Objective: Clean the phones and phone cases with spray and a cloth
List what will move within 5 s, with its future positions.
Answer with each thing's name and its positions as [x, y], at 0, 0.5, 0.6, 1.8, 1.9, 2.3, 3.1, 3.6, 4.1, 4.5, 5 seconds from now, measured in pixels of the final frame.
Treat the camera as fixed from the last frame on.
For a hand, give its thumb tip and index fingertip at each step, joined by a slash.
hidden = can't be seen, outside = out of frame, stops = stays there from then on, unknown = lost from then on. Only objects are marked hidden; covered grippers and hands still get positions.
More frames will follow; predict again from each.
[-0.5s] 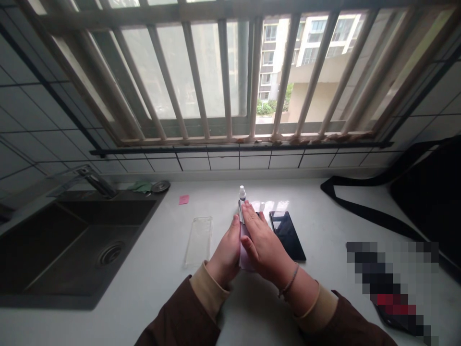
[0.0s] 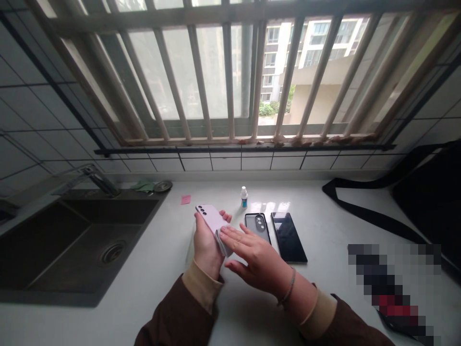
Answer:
lilac smartphone: [214, 227] [241, 241] [245, 243] [217, 222] [222, 224] [223, 220] [240, 235] [249, 250] [249, 250] [249, 246] [246, 241]
gray cleaning cloth: [223, 241] [240, 216] [245, 213] [225, 234] [226, 233] [227, 229] [244, 210] [247, 214] [247, 215] [256, 212] [252, 210]
left hand: [199, 214]/[222, 213] [237, 213]/[252, 208] [242, 214]/[254, 207] [202, 213]/[220, 207] [205, 212]/[224, 208] [211, 211]/[230, 206] [237, 212]/[248, 206] [252, 223]/[259, 220] [252, 222]/[261, 222] [256, 224]/[261, 227] [246, 217]/[251, 220]
right hand: [226, 268]/[217, 235] [235, 243]/[238, 211] [238, 238]/[242, 208] [223, 268]/[220, 243] [222, 273]/[218, 245] [222, 268]/[223, 230] [234, 242]/[238, 211] [255, 227]/[246, 214] [256, 226]/[246, 215] [264, 216]/[253, 212] [259, 217]/[252, 206]

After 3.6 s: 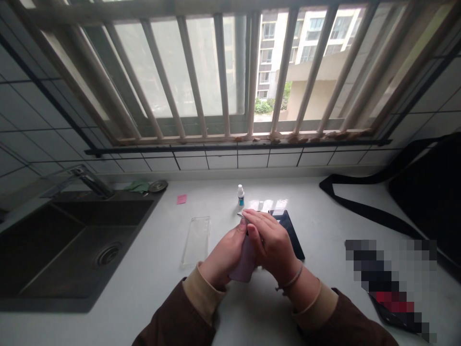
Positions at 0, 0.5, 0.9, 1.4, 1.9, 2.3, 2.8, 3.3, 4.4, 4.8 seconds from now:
lilac smartphone: [246, 250] [245, 250] [245, 246] [243, 240] [216, 224] [239, 235] [213, 222] [206, 225] [203, 223] [217, 214]
gray cleaning cloth: [243, 213] [243, 214] [252, 211] [248, 209] [231, 226] [245, 210] [232, 228] [236, 232] [230, 235] [237, 232]
left hand: [248, 222]/[256, 219] [248, 221]/[257, 220] [252, 223]/[257, 226] [242, 216]/[247, 219] [205, 210]/[216, 208] [236, 212]/[240, 212] [200, 210]/[211, 206] [185, 211]/[199, 204] [209, 207]/[191, 211] [231, 212]/[213, 205]
right hand: [251, 226]/[242, 213] [252, 225]/[242, 214] [260, 215]/[249, 210] [255, 216]/[249, 205] [238, 235]/[230, 220] [248, 224]/[248, 203] [236, 235]/[231, 218] [241, 218]/[232, 222] [234, 228]/[228, 228] [240, 225]/[238, 227]

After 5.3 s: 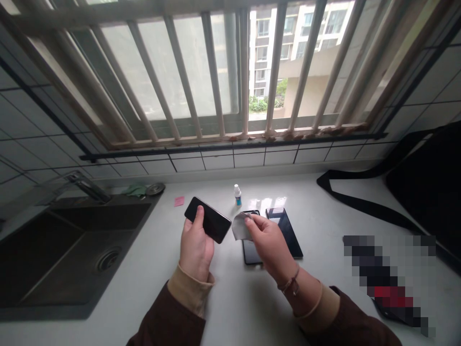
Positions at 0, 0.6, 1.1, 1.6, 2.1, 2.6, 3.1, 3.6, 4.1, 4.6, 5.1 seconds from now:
lilac smartphone: [208, 220] [217, 217] [235, 223] [229, 232] [220, 231] [213, 226] [228, 247] [209, 228] [223, 240] [204, 228] [187, 229]
gray cleaning cloth: [241, 227] [239, 222] [250, 212] [231, 218] [230, 215] [218, 234] [231, 211] [217, 235] [230, 217] [221, 237] [224, 249]
left hand: [202, 207]/[200, 205] [222, 211]/[215, 205] [240, 223]/[237, 217] [242, 226]/[239, 221] [212, 210]/[225, 206] [201, 213]/[220, 209] [225, 211]/[237, 207] [197, 211]/[212, 205] [216, 210]/[234, 209] [190, 211]/[214, 206] [166, 218]/[189, 210]
right hand: [242, 220]/[236, 220] [239, 227]/[234, 214] [251, 226]/[248, 201] [242, 239]/[228, 218] [235, 236]/[227, 212] [221, 271]/[205, 252] [226, 248]/[220, 215] [218, 276]/[208, 243] [225, 246]/[223, 217] [225, 255]/[210, 245] [226, 238]/[222, 242]

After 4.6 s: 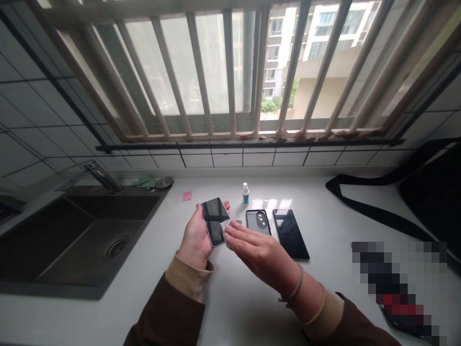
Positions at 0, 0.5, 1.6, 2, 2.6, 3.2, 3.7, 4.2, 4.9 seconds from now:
lilac smartphone: [216, 222] [199, 222] [190, 235] [200, 235] [201, 237] [206, 232] [222, 215] [211, 231] [211, 231]
gray cleaning cloth: [230, 233] [233, 244] [226, 251] [228, 250] [229, 250] [230, 250] [238, 267] [256, 329] [250, 321]
black-rimmed translucent phone case: [259, 225] [259, 225] [259, 225] [259, 225] [259, 225] [259, 225] [259, 225] [253, 222] [245, 217]
left hand: [200, 205]/[223, 202] [177, 211]/[199, 204] [196, 211]/[197, 217] [209, 213]/[203, 221] [208, 217]/[201, 216] [219, 232]/[206, 227] [233, 225]/[222, 220] unknown
right hand: [234, 250]/[220, 239] [235, 234]/[230, 237] [229, 249]/[223, 247] [230, 248]/[223, 245] [230, 247]/[224, 245] [231, 247]/[225, 242] [248, 261]/[238, 254] [267, 330]/[242, 319] [260, 311]/[241, 302]

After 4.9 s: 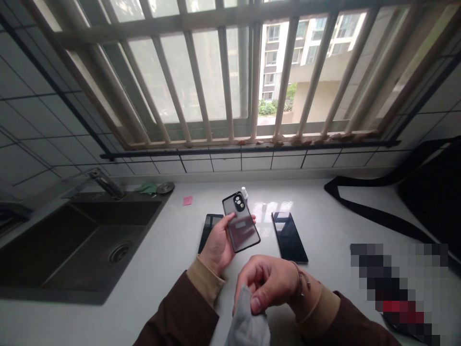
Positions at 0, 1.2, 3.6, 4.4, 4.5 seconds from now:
gray cleaning cloth: [246, 322] [247, 214] [230, 228] hidden hidden
black-rimmed translucent phone case: [241, 221] hidden [228, 224] [245, 231] [245, 231]
right hand: [256, 312]/[238, 304] [253, 225]/[246, 209] [244, 240]/[225, 226] [248, 229]/[245, 205] [247, 230]/[243, 207]

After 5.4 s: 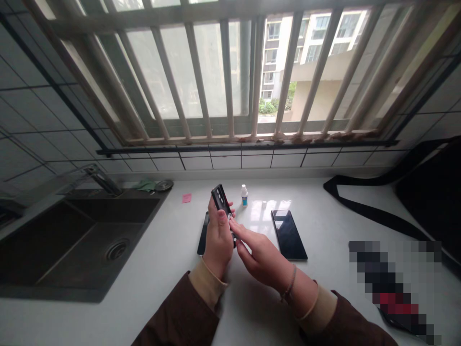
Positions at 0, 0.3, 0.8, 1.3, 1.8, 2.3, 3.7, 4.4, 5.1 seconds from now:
gray cleaning cloth: [231, 226] [238, 214] [259, 215] [261, 215] [272, 212] [256, 210] [244, 228] [247, 222] [245, 231]
black-rimmed translucent phone case: [224, 213] [234, 213] [253, 214] [253, 217] [246, 233] [252, 252] [223, 220] [233, 227] [214, 220]
left hand: [224, 210]/[223, 197] [240, 217]/[230, 194] [256, 226]/[254, 202] [258, 228]/[255, 202] [243, 211]/[259, 218] [259, 225]/[264, 233] [211, 209]/[218, 207] [237, 215]/[245, 210] [233, 216]/[225, 204]
right hand: [239, 245]/[226, 221] [242, 239]/[234, 213] [258, 220]/[254, 203] [259, 216]/[254, 213] [278, 204]/[275, 205] [263, 214]/[255, 208] [244, 230]/[237, 223] [249, 220]/[242, 218] [244, 221]/[241, 225]

